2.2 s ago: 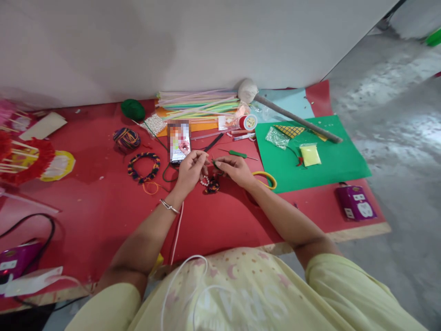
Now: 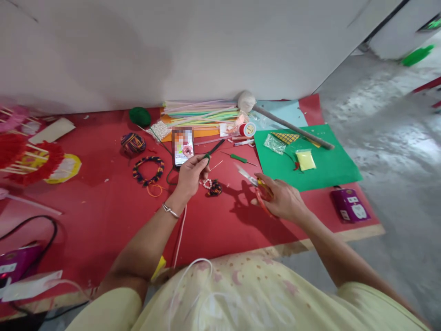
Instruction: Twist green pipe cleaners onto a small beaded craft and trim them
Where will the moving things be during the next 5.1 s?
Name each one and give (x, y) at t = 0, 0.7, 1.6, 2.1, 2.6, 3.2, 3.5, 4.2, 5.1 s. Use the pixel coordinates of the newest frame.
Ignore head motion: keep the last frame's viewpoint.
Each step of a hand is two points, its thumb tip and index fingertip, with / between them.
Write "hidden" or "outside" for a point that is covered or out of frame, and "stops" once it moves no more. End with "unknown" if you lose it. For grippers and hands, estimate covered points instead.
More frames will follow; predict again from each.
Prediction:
small green leaf-shaped craft piece: (207, 158) (210, 162) (213, 165) (214, 167) stops
scissors with red and yellow handles: (258, 186) (238, 186) stops
left hand: (209, 159)/(208, 159) (212, 163)/(211, 163) (215, 166)/(213, 168) (215, 167)/(212, 170) (213, 167)/(210, 170) stops
right hand: (257, 195)/(256, 176) (229, 192)/(224, 182) (230, 190)/(226, 188) (231, 192)/(229, 192) (234, 190)/(228, 193) (234, 188)/(225, 189) (235, 188)/(225, 190) (236, 189)/(228, 194) (233, 192)/(224, 191)

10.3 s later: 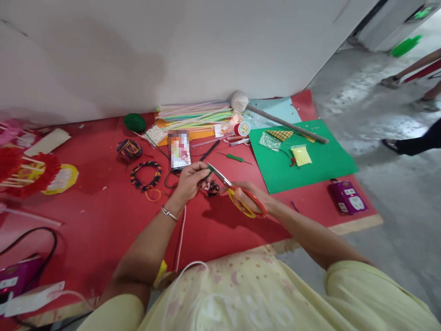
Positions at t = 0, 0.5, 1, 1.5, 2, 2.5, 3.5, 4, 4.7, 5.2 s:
small green leaf-shaped craft piece: (209, 169) (210, 169) (208, 170) (204, 164) (208, 165) (209, 166) (211, 160) (208, 158) (202, 158) (203, 168)
scissors with red and yellow handles: (237, 193) (237, 193) (235, 193) (257, 172) (266, 173) stops
left hand: (210, 171)/(206, 174) (210, 171)/(206, 174) (209, 171)/(207, 173) (206, 166)/(206, 165) (209, 167)/(203, 166) (211, 167)/(208, 167) (210, 167)/(208, 169) (207, 165)/(207, 166) (205, 167)/(205, 165) (211, 171)/(209, 165)
right hand: (233, 190)/(222, 195) (236, 192)/(220, 194) (232, 193)/(222, 194) (255, 180)/(258, 166) (212, 166)/(212, 167) (213, 165)/(209, 161) (217, 160)/(213, 162) (215, 164)/(210, 160) (208, 170)/(206, 174) (232, 172)/(227, 165)

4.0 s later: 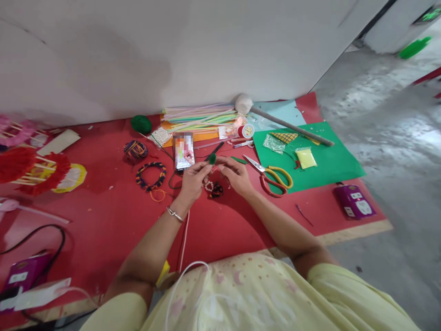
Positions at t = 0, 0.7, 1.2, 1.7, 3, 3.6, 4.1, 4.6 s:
small green leaf-shaped craft piece: (212, 159) (207, 160) (207, 169) (206, 164) (212, 166) stops
scissors with red and yellow handles: (269, 175) (269, 175) (269, 175) (271, 173) (239, 194) (241, 195) (238, 196) hidden
left hand: (212, 166)/(211, 168) (210, 168)/(210, 166) (215, 172)/(213, 167) (207, 164)/(201, 163) (215, 170)/(214, 168) (213, 169)/(213, 166) (212, 169)/(214, 170) (209, 169)/(211, 169)
right hand: (220, 166)/(215, 161) (212, 172)/(210, 176) (237, 173)/(231, 166) (278, 184)/(274, 165) (233, 196)/(231, 200) (237, 194)/(225, 196) (233, 196)/(225, 197) unknown

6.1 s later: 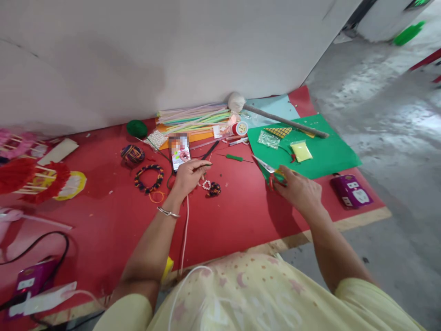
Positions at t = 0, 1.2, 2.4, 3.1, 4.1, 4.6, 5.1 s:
small green leaf-shaped craft piece: (205, 165) (223, 178) (177, 226) (223, 175) (232, 177) stops
multicolored braided yarn ring: (149, 178) (149, 178) (149, 178) (149, 177) (226, 171) stops
left hand: (209, 167)/(211, 164) (221, 168)/(220, 161) (66, 92)/(87, 96) (153, 191)/(150, 190) (203, 220)/(200, 209) unknown
right hand: (273, 180)/(279, 167) (227, 180)/(227, 186) (184, 224)/(183, 225) (229, 178)/(228, 182) (254, 203)/(252, 204) unknown

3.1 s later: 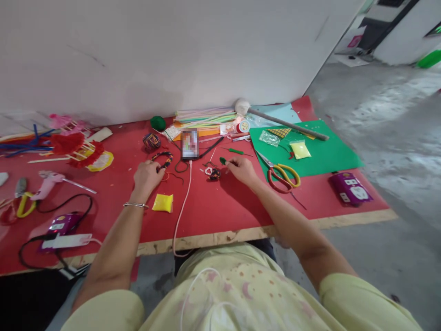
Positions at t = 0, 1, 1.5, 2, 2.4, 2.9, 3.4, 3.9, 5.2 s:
small green leaf-shaped craft piece: (223, 161) (232, 165) (232, 165) (232, 165) hidden hidden hidden hidden hidden
multicolored braided yarn ring: (162, 161) (228, 161) stops
left hand: (164, 170)/(161, 170) (200, 185)/(199, 178) unknown
right hand: (228, 163)/(228, 169) (245, 177)/(245, 182) unknown

